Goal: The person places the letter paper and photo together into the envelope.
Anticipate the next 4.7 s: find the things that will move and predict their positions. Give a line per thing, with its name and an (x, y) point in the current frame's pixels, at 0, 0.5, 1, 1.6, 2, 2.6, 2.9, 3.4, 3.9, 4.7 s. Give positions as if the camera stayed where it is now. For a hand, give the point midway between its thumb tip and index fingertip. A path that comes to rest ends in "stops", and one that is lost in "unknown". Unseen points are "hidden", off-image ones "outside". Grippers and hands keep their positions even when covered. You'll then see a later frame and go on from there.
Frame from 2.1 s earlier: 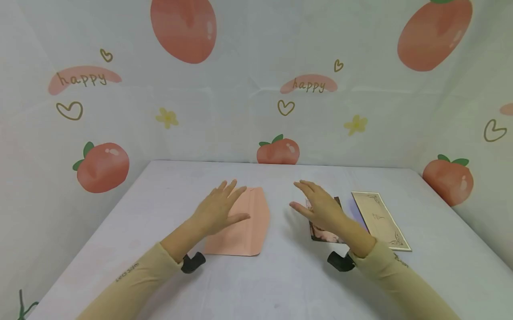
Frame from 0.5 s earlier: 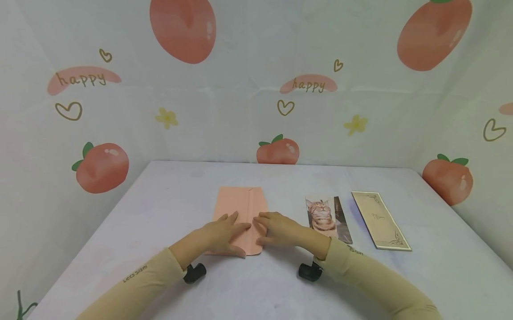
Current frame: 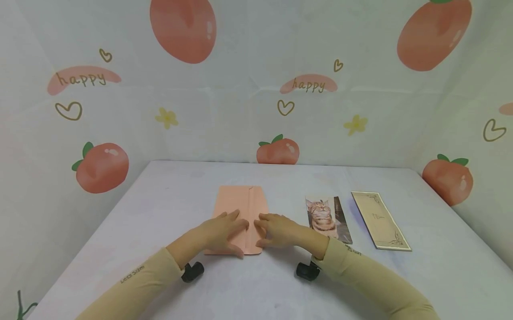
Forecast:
cat photo: (328, 220) (328, 220) (328, 220) (328, 220) (328, 220) (328, 220) (328, 220) (328, 218) (326, 217) (322, 210)
right hand: (253, 235) (253, 235) (256, 230) (303, 207) (337, 204) (348, 215) (344, 216) (342, 217) (341, 212) (337, 201)

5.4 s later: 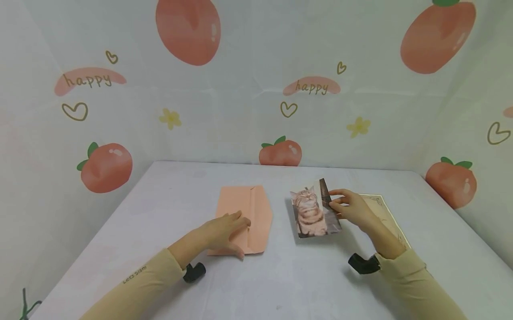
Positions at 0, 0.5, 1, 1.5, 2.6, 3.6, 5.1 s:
cat photo: (315, 211) (308, 212) (301, 214) (292, 215) (277, 218) (264, 220) (256, 219)
right hand: (329, 199) (321, 200) (314, 201) (305, 203) (290, 205) (274, 208) (260, 210)

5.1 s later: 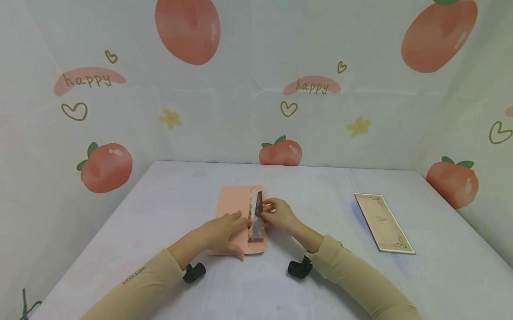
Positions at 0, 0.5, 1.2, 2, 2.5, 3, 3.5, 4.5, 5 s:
right hand: (260, 210) (256, 212) (252, 213) (249, 214) (248, 214) (256, 212) (282, 212) (372, 204) (396, 216)

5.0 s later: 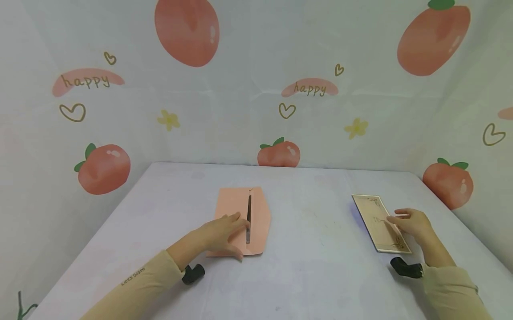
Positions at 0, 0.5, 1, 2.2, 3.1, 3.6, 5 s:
cream letter paper with ornate border: (381, 223) (381, 223) (380, 222) (371, 212) (359, 207) (353, 205) (331, 204)
right hand: (394, 217) (391, 220) (391, 222) (386, 208) (373, 200) (367, 199) (343, 197)

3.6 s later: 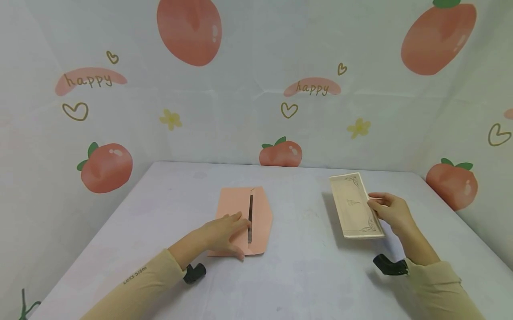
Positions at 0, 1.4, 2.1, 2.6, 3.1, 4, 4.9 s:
cream letter paper with ornate border: (355, 205) (333, 204) (324, 205) (316, 205) (310, 207) (297, 211) (285, 212)
right hand: (369, 199) (346, 197) (337, 196) (328, 196) (322, 197) (307, 200) (295, 201)

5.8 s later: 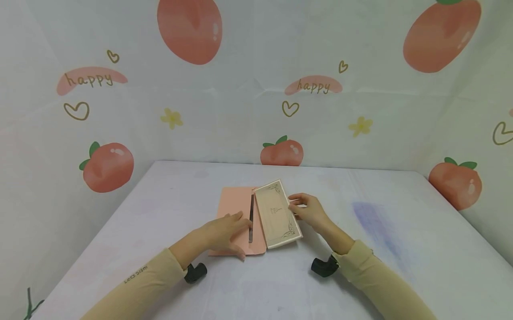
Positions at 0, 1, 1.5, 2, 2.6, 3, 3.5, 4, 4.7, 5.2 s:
cream letter paper with ornate border: (277, 214) (271, 215) (270, 215) (268, 215) (262, 217) (260, 217) (259, 217) stops
right hand: (288, 204) (281, 206) (280, 206) (277, 206) (269, 211) (265, 213) (264, 211) (262, 211) (257, 212) (254, 212)

